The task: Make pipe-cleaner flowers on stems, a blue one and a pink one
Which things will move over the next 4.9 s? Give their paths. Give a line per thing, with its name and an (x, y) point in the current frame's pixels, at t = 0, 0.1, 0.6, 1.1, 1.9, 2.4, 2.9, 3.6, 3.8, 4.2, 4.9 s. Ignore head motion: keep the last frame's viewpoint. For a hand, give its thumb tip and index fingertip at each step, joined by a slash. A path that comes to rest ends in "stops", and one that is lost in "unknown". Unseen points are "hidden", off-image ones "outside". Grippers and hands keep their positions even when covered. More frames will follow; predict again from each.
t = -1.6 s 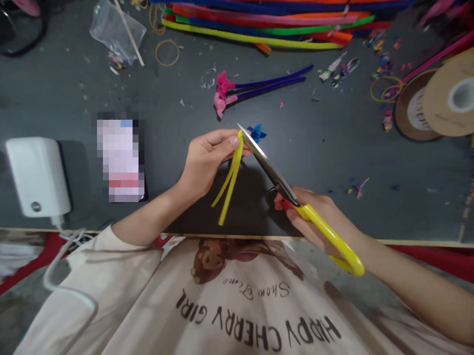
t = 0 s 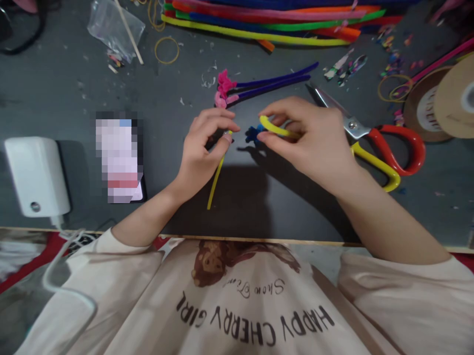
yellow pipe-cleaner stem: (281, 131) (278, 122) (292, 133) (275, 127) (275, 140) (267, 149) (262, 179) (268, 171) (272, 169) (271, 172) (277, 176)
yellow pipe-cleaner piece: (218, 171) (219, 172) (218, 180) stops
blue pipe-cleaner flower: (254, 135) (255, 132) (241, 133) (234, 128) (237, 140) (236, 145) (237, 146) (235, 149) stops
left hand: (231, 135)/(239, 134) (234, 136)/(241, 133) (247, 144)/(244, 121) (243, 135)/(240, 115) (238, 146)/(251, 126) (232, 147)/(247, 133) (228, 152)/(247, 134) (239, 154)/(244, 149) (234, 155)/(241, 153) stops
right hand: (259, 133)/(258, 127) (256, 124)/(255, 127) (265, 133)/(250, 137) (268, 122)/(253, 132) (264, 137)/(243, 140) (257, 147)/(237, 147) (244, 154)/(240, 152) (237, 153)/(244, 148) (235, 158)/(244, 151) (238, 158)/(242, 156) (236, 149)/(247, 155)

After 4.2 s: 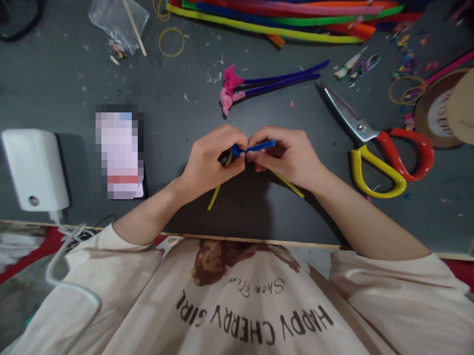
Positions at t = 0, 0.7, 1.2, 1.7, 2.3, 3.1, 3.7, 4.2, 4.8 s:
yellow pipe-cleaner stem: (276, 174) (283, 177) (308, 186) (288, 182) (328, 181) (320, 136) (302, 140) (284, 154) (287, 155)
blue pipe-cleaner flower: (237, 152) (239, 152) (256, 142) (238, 150) (237, 152) (234, 151) (236, 152) (255, 142) (236, 149)
right hand: (243, 157)/(247, 155) (242, 149)/(252, 155) (242, 146)/(261, 161) (253, 148)/(248, 143) (251, 154)/(248, 154) (244, 200)/(245, 200) (249, 153)/(251, 155) (243, 144)/(261, 165) (253, 147)/(243, 151)

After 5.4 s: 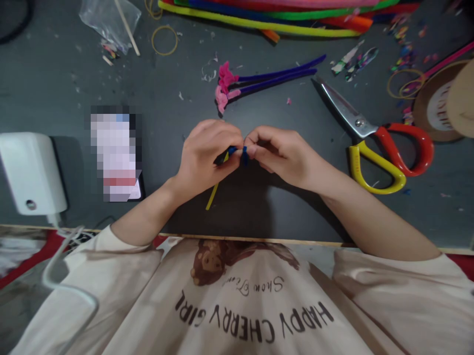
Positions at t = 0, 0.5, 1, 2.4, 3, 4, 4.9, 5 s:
blue pipe-cleaner flower: (234, 152) (232, 150) (232, 149) (230, 147) (230, 147) (239, 151) (247, 144) (248, 145)
left hand: (239, 149)/(241, 152) (239, 147)/(240, 152) (239, 147)/(240, 152) (237, 145)/(238, 148) (237, 146)/(237, 149) (237, 151)/(240, 153) (244, 156)/(241, 162) (244, 158)/(242, 164)
right hand: (245, 150)/(249, 157) (250, 152)/(244, 152) (245, 149)/(245, 154) (249, 143)/(242, 148) (245, 150)/(246, 154) (240, 141)/(255, 158) (244, 149)/(257, 159) (243, 151)/(257, 160)

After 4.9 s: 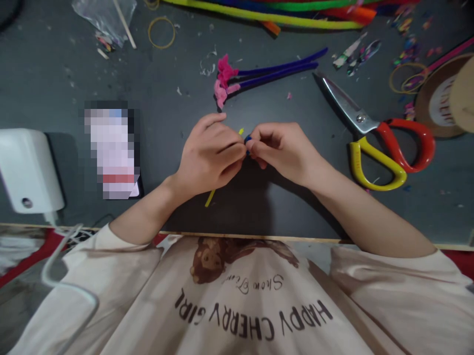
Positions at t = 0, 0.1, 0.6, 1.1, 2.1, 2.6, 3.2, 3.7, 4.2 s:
blue pipe-cleaner flower: (247, 140) (247, 141) (227, 145) (230, 150) (231, 151) (227, 144) stops
left hand: (243, 153)/(240, 159) (243, 154)/(241, 161) (242, 142)/(235, 150) (243, 148)/(236, 156) (243, 149)/(237, 156) (241, 142)/(233, 151) (241, 143)/(234, 152) (244, 147)/(237, 155) (246, 147)/(236, 155)
right hand: (243, 145)/(257, 155) (242, 147)/(256, 157) (248, 140)/(238, 142) (242, 142)/(247, 153) (241, 142)/(251, 156) (248, 136)/(244, 139) (248, 143)/(242, 142) (247, 150)/(249, 156) (242, 151)/(245, 153)

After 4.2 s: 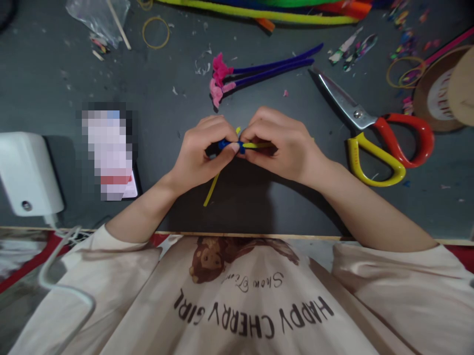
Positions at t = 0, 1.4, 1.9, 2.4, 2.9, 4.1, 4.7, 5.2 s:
yellow pipe-cleaner stem: (269, 146) (275, 139) (273, 143) (272, 146) (272, 145) (271, 138) (280, 141) (275, 148)
blue pipe-cleaner flower: (224, 146) (222, 142) (224, 149) (223, 147) (223, 148) (221, 145) (236, 146) (245, 147)
right hand: (238, 150)/(242, 151) (248, 136)/(235, 133) (243, 140)/(243, 148) (244, 147)/(241, 150) (238, 148)/(243, 152) (244, 141)/(239, 140) (242, 145)/(246, 151) (246, 152)/(255, 157)

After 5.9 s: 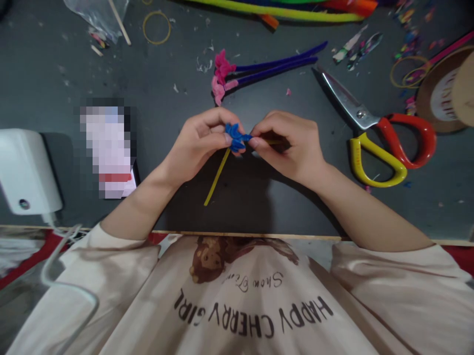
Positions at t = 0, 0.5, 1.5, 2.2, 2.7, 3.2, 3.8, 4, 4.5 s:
yellow pipe-cleaner stem: (280, 142) (281, 139) (283, 135) (262, 119) (274, 86) (268, 83) stops
blue pipe-cleaner flower: (236, 138) (235, 147) (231, 128) (214, 127) (212, 106) (211, 103) (210, 98) stops
long pink pipe cleaner: hidden hidden hidden outside outside outside (301, 106) (322, 130) (324, 150)
left hand: (237, 139)/(233, 138) (237, 138)/(232, 148) (245, 144)/(245, 118) (229, 126)/(227, 125) (236, 133)/(242, 129) (233, 133)/(241, 125) (220, 115)/(221, 79) (215, 104)/(217, 113) (244, 148)/(249, 146)
right hand: (248, 138)/(247, 148) (245, 144)/(242, 150) (249, 134)/(243, 134) (261, 120)/(255, 128) outside outside/(278, 40) (331, 121)/(318, 120) (339, 139)/(334, 135) (250, 147)/(252, 151)

